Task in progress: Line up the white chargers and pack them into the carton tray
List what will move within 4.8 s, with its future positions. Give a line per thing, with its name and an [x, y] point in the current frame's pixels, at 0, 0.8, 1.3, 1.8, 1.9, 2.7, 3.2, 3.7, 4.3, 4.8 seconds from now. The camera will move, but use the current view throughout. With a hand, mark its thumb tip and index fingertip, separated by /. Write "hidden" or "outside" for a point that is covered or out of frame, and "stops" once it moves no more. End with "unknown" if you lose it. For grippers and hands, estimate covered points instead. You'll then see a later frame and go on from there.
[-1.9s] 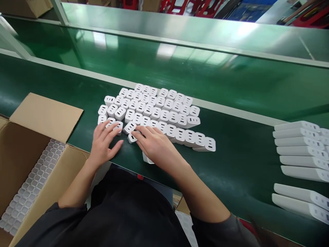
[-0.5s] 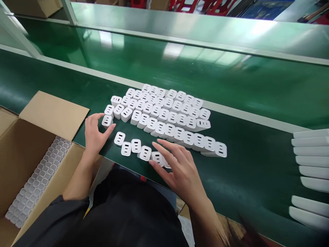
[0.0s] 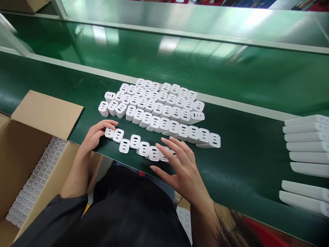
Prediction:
first bunch of white chargers: [122, 139] [124, 138] [146, 147] [147, 148] [147, 147] [148, 148] [147, 149] [148, 148] [147, 149] [150, 148]
second bunch of white chargers: [159, 154] [162, 152] [187, 160] [187, 159] [187, 158] [191, 162] stops
left hand: [103, 133]/[112, 131] [121, 144]/[125, 123] [133, 155]/[141, 130] [136, 153]/[142, 131] [135, 154]/[142, 130] [141, 159]/[145, 132] [145, 157]/[148, 140] [151, 162]/[157, 142] [160, 160]/[166, 146] [159, 159]/[170, 145]
right hand: [153, 163]/[154, 144] [126, 146]/[124, 131] [147, 154]/[144, 140] [147, 154]/[144, 139] [146, 156]/[146, 135] [199, 173]/[223, 158] [152, 154]/[153, 142] [190, 163]/[199, 147] [205, 172]/[213, 155] [188, 174]/[210, 152]

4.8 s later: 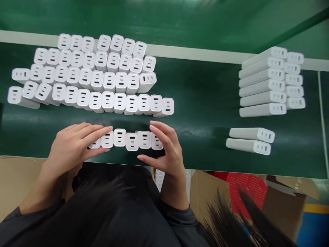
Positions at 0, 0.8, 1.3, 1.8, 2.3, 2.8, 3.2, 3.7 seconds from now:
left hand: [107, 147]/[112, 129] [108, 146]/[111, 126] [109, 147]/[106, 128] [108, 146]/[106, 130] [108, 146]/[107, 130] [107, 144]/[105, 131] [110, 149]/[111, 126] [108, 146]/[106, 123]
right hand: [137, 153]/[150, 126] [137, 151]/[157, 122] [127, 154]/[132, 133] [122, 149]/[122, 129] [113, 153]/[109, 139] [111, 158]/[108, 152] [133, 147]/[133, 131] [131, 145]/[132, 131]

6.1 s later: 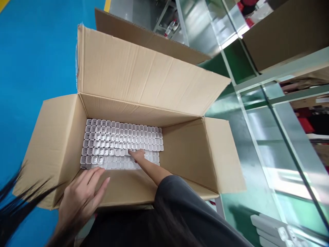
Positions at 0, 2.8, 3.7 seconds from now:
first bunch of white chargers: [133, 152] [133, 152] [125, 152]
left hand: [106, 178]/[105, 169] [104, 175]/[102, 176] [105, 177]/[101, 178]
right hand: [129, 152]/[133, 152] [138, 155]/[139, 154] [127, 151]/[133, 156]

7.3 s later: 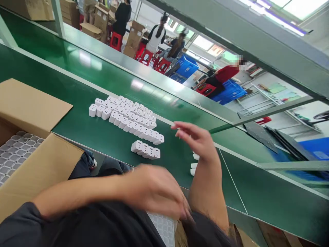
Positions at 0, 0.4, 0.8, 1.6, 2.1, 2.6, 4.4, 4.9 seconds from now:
second bunch of white chargers: [146, 150] [151, 151] [151, 152] [68, 165] [13, 187] [0, 200] outside outside
left hand: [173, 202]/[171, 191] [153, 160]/[153, 143] [153, 159]/[153, 147] [54, 148]/[87, 144] outside/[18, 167] unknown
right hand: [178, 132]/[172, 124] [153, 159]/[154, 145] [152, 158]/[157, 142] [78, 184]/[60, 154] [1, 204]/outside [7, 200]/outside outside unknown

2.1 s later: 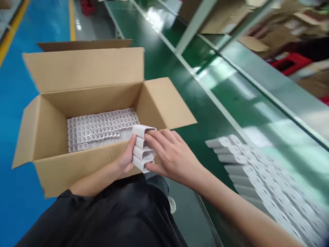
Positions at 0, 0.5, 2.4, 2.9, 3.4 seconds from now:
second bunch of white chargers: [143, 148] [110, 135] [81, 152] stops
left hand: [131, 133]/[145, 134] [45, 143]/[47, 138] [68, 128]/[71, 130] stops
right hand: [144, 155]/[142, 136] [112, 138]/[101, 134] [85, 154]/[86, 157] unknown

